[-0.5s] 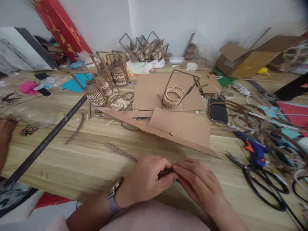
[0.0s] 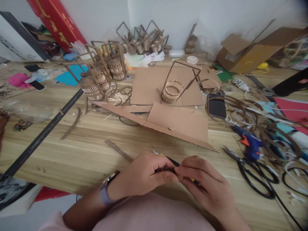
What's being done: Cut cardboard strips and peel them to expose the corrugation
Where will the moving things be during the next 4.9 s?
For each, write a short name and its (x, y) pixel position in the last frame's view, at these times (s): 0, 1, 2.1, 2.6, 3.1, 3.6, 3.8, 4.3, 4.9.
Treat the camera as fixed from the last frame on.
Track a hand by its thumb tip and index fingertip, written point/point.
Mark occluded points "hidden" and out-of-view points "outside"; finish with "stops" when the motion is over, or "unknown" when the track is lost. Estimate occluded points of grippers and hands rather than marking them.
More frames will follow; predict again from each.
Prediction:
corrugated cardboard strip: (127, 157) (125, 161) (123, 166) (122, 166) (124, 164) (124, 163) (125, 163) (119, 169) (118, 167)
left hand: (179, 175)/(178, 180) (182, 179)/(178, 183) (184, 184)/(177, 190) (178, 175)/(175, 184) (181, 178)/(173, 183) (178, 171)/(169, 180) (175, 171)/(167, 179) (183, 188)/(175, 189) (180, 176)/(178, 187)
right hand: (183, 172)/(176, 171) (183, 175)/(175, 172) (185, 181)/(176, 178) (184, 177)/(174, 173) (181, 176)/(174, 170) (184, 173)/(173, 167) (184, 176)/(172, 166) (184, 177)/(175, 173) (188, 179)/(179, 176)

